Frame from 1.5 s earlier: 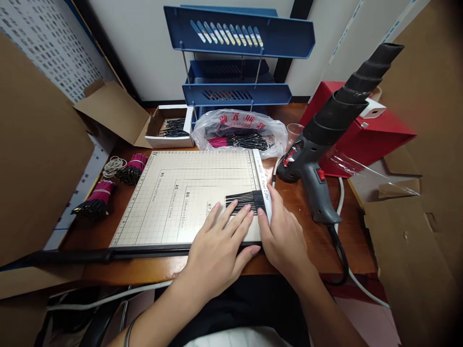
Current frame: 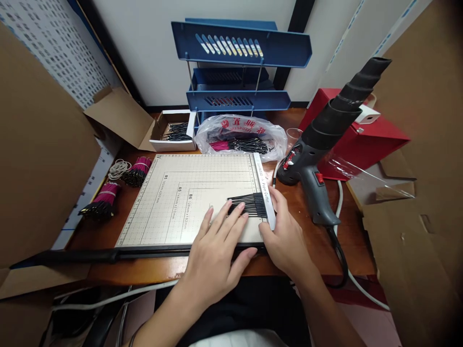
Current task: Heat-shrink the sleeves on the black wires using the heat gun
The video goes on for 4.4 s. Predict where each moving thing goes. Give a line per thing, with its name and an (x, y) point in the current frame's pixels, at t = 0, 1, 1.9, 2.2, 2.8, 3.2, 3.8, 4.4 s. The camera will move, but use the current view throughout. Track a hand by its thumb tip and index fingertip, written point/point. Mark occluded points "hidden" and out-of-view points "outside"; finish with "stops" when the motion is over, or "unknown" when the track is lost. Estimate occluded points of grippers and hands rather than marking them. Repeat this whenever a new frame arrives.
left hand: (251, 246)/(249, 215) (243, 243)/(240, 214) (246, 244)/(241, 214) (243, 244)/(241, 213) (235, 231)/(221, 198) (245, 226)/(223, 194) (246, 222)/(227, 193) (245, 233)/(227, 201)
right hand: (265, 220)/(268, 188) (263, 210)/(266, 190) (279, 218)/(273, 201) (275, 230)/(268, 217) (266, 205)/(266, 189) (265, 207)/(267, 186) (269, 212)/(272, 191) (275, 216)/(281, 195)

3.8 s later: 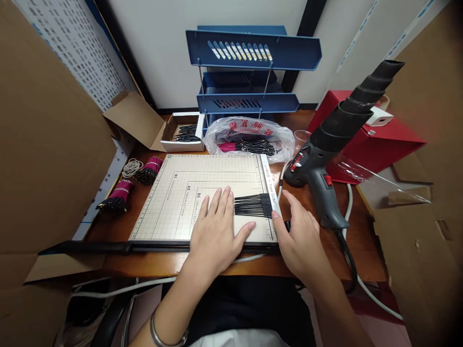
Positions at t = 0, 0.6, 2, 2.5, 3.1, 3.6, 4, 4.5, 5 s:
left hand: (253, 221)/(234, 193) (252, 232)/(235, 200) (246, 222)/(230, 192) (248, 220)/(233, 191) (273, 211)/(266, 189) (229, 213)/(223, 187) (242, 211)/(236, 190) (239, 210)/(232, 187) (239, 210)/(235, 190)
right hand: (276, 212)/(280, 192) (282, 216)/(288, 196) (305, 217)/(312, 198) (311, 191)/(326, 169) (311, 193)/(327, 170) (313, 195)/(329, 172) (312, 195)/(329, 172) (263, 198)/(259, 189) (266, 191)/(263, 195)

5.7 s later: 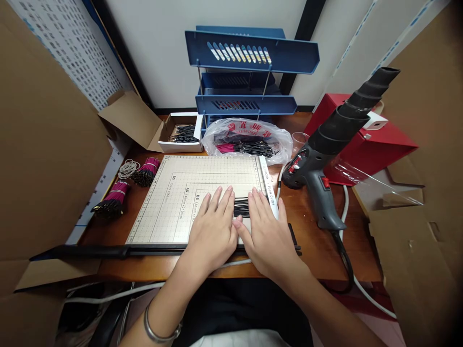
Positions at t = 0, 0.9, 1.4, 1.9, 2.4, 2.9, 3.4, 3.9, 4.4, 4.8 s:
bunch of black sleeved wires: (247, 206) (247, 207) (250, 208) (254, 207) (253, 206) (256, 207) (256, 206) (258, 207) (252, 207) (252, 207)
left hand: (237, 217)/(234, 193) (241, 221)/(240, 195) (251, 225)/(251, 198) (255, 225)/(253, 198) (255, 225)/(253, 198) (255, 225)/(255, 197) (255, 225)/(255, 198) (258, 224)/(258, 197) (235, 219)/(229, 191) (224, 222)/(217, 197)
right hand: (235, 219)/(246, 195) (236, 221)/(249, 195) (236, 218)/(249, 194) (277, 201)/(272, 184) (266, 194)/(259, 195) (272, 221)/(267, 203) (270, 216)/(271, 197) (295, 209)/(305, 189) (317, 197)/(324, 173) (317, 198)/(325, 174)

